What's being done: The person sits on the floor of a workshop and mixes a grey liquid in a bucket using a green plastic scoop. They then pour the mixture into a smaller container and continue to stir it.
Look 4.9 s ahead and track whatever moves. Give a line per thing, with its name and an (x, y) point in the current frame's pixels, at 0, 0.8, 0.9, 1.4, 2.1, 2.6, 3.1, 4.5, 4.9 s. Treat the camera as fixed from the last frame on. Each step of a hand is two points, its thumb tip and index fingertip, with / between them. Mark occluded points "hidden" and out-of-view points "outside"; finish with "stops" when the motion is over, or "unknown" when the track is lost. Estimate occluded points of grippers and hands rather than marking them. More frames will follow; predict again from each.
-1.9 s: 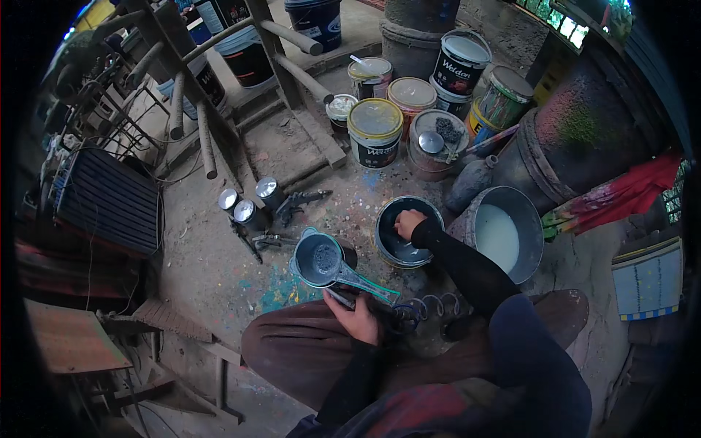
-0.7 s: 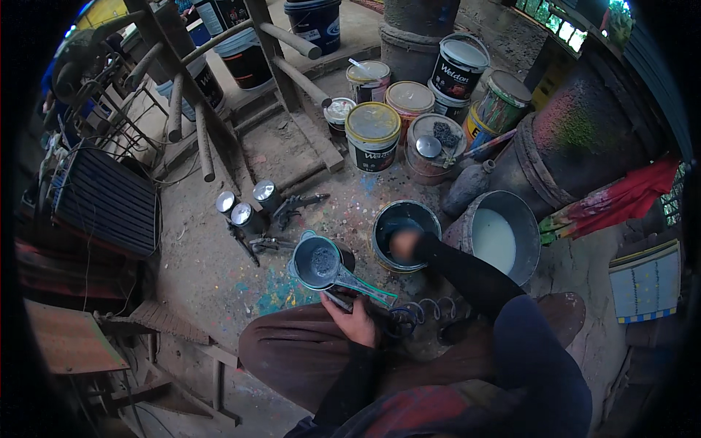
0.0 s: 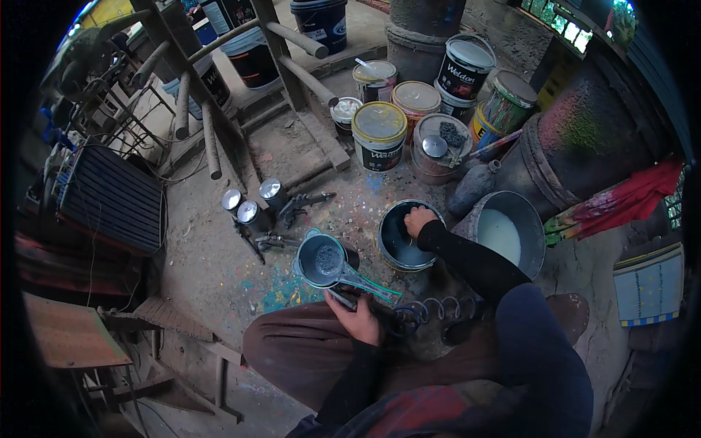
green plastic spatula: (412, 237) (417, 229) (424, 232) (456, 227) (431, 245) (427, 255) stops
teal plastic strainer: (332, 267) (332, 269) (336, 267) (341, 264) (345, 264) stops
left hand: (364, 296)/(329, 283) (368, 297)/(329, 286) (370, 297)/(332, 286) (370, 295)/(337, 283) (374, 293)/(338, 282) (373, 294)/(340, 280) (380, 293)/(341, 279) stops
right hand: (410, 222)/(414, 222) (435, 230)/(435, 233) (445, 238)/(444, 239) (476, 244)/(474, 236) (449, 270)/(449, 262) (447, 274)/(448, 268) stops

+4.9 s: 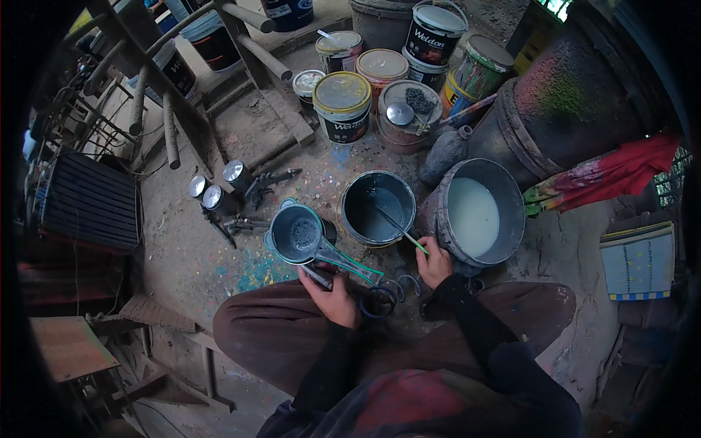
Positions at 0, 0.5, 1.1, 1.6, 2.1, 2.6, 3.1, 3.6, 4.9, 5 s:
green plastic spatula: (399, 228) (401, 224) (404, 227) (405, 229) (398, 231) (470, 209) (471, 228) (468, 227) (479, 209) (474, 218)
paint spray gun with metal cup: (309, 263) (311, 264) (310, 264) (310, 262) (306, 255) (312, 255) (311, 257) (311, 257) (321, 250) (323, 248)
teal plastic strainer: (308, 241) (310, 242) (308, 242) (308, 240) (299, 239) (306, 240) (305, 241) (305, 240) (318, 231) (318, 229)
left hand: (342, 272)/(304, 259) (344, 272)/(304, 260) (339, 275)/(305, 261) (339, 275)/(302, 260) (335, 274)/(303, 259) (338, 271)/(306, 258) (340, 274)/(304, 259) (338, 273)/(307, 257) (353, 270)/(314, 248) (353, 270)/(315, 248)
right hand: (419, 248)/(422, 242) (421, 248)/(424, 242) (422, 250)/(425, 243) (417, 252)/(420, 244) (416, 250)/(418, 244) (480, 219)/(481, 219) (474, 231)/(477, 232) (473, 224)/(475, 226) (494, 219)/(495, 219) (480, 229)/(481, 228)

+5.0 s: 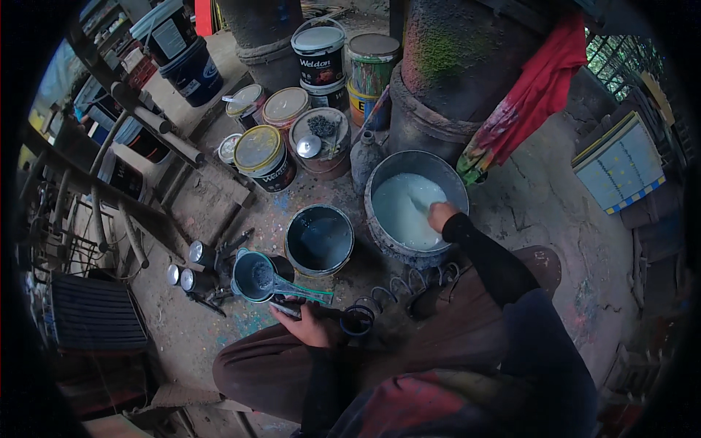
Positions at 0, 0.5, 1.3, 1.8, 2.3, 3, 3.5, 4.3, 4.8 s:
green plastic spatula: (423, 208) (418, 207) (414, 221) (417, 218) (425, 209) (421, 204) (415, 203) stops
paint spray gun with metal cup: (277, 295) (271, 299) (274, 303) (283, 295) (288, 283) (288, 279) (287, 281) (304, 286) (303, 290)
teal plastic strainer: (267, 280) (260, 287) (266, 288) (279, 273) (285, 260) (282, 254) (280, 253) (299, 257) (295, 263)
left hand: (309, 304)/(273, 296) (298, 310)/(264, 303) (301, 308)/(271, 304) (311, 302)/(274, 298) (315, 295)/(276, 291) (313, 289)/(278, 290) (313, 292)/(277, 292) (330, 297)/(293, 297) (330, 300)/(291, 301)
right hand: (432, 215)/(434, 214) (422, 210)/(426, 208) (420, 222)/(423, 221) (425, 219)/(426, 215) (428, 209)/(430, 207) (427, 196)/(429, 193) (416, 196)/(421, 196) (412, 191)/(415, 189) (411, 190)/(414, 187)

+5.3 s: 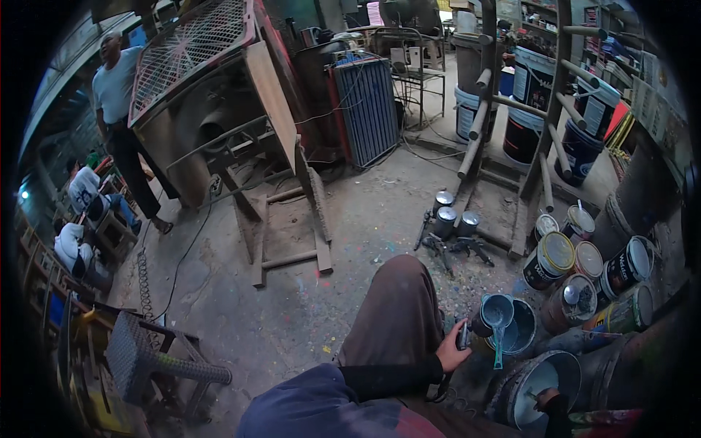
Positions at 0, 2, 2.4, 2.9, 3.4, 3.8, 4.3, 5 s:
green plastic spatula: (532, 396) hidden (524, 406) (523, 408) (520, 405) (540, 397) (516, 414) (516, 409)
paint spray gun with metal cup: (476, 325) (486, 339) (491, 347) (493, 349) (486, 349) (477, 342) (481, 349) (487, 347)
teal plastic strainer: (497, 318) (510, 332) (513, 342) (512, 346) (503, 347) (491, 340) (497, 346) (506, 344)
left hand: (469, 349)/(466, 318) (476, 360)/(477, 328) (481, 366)/(484, 336) (480, 369)/(485, 339) (475, 368)/(482, 339) (471, 366)/(478, 337) (470, 367)/(479, 341) (477, 367)/(482, 337)
right hand: (537, 400)/(535, 403) (530, 400)/(528, 402) (525, 412)/(526, 405) (523, 413)/(521, 407) (522, 408)/(522, 406) (543, 417)/(542, 414) (521, 414)/(524, 410) (520, 412)/(519, 405)

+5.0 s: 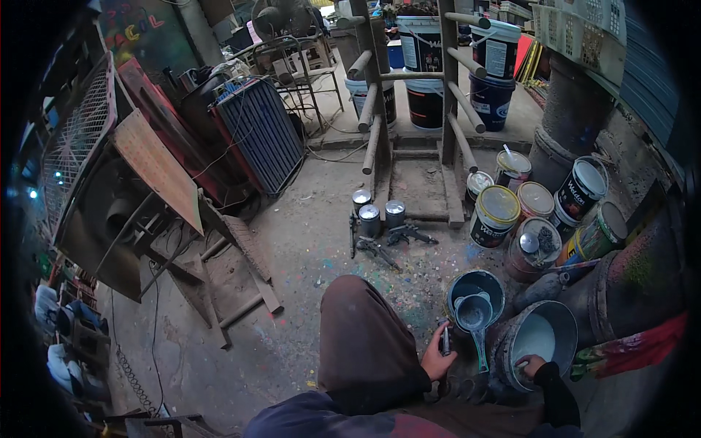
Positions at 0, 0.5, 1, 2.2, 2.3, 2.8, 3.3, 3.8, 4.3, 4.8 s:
green plastic spatula: (520, 365) (526, 362) (522, 360) (527, 368) (532, 355) (527, 364) (526, 355) (530, 348) (530, 360) (530, 358)

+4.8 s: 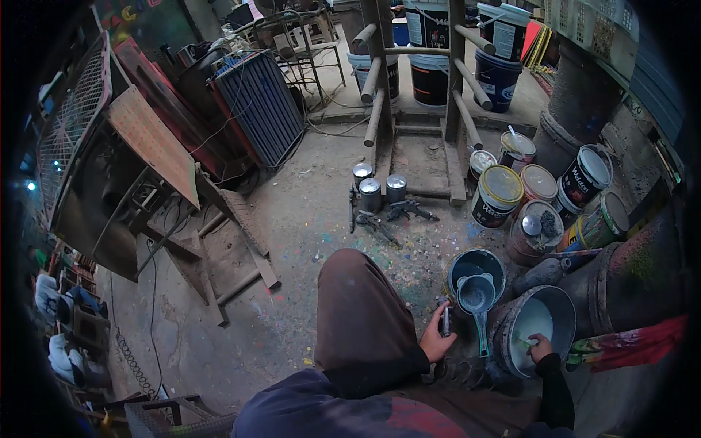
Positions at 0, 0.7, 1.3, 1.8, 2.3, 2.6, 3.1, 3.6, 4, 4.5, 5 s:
green plastic spatula: (527, 344) (531, 335) (527, 342) (555, 342) (557, 350) (562, 346) (549, 348) (532, 351) (558, 336) (549, 352) (546, 371)
paint spray gun with metal cup: (457, 311) (456, 310) (456, 311) (453, 307) hidden hidden hidden hidden (470, 244) (465, 257) (451, 259)
teal plastic strainer: (478, 301) (478, 301) (474, 302) (463, 297) (544, 276) hidden hidden hidden (478, 224) (466, 238) (454, 240)
left hand: (454, 333)/(447, 302) (455, 333)/(448, 302) (452, 334)/(445, 303) (453, 338)/(449, 304) (500, 331)/(504, 294) (509, 322)/(515, 283) (512, 303)/(514, 275) (494, 293)/(503, 272) (464, 279)/(470, 266) (463, 292)/(456, 260) (457, 293)/(447, 263)
right hand: (532, 348)/(529, 339) (530, 349)/(528, 340) (530, 349)/(527, 342) (555, 369)/(560, 362) (533, 380)/(538, 378) (534, 377)/(540, 375) (532, 369)/(541, 365) (527, 366)/(537, 362) (534, 373)/(538, 370) (533, 383)/(531, 382) (525, 395)/(523, 390)

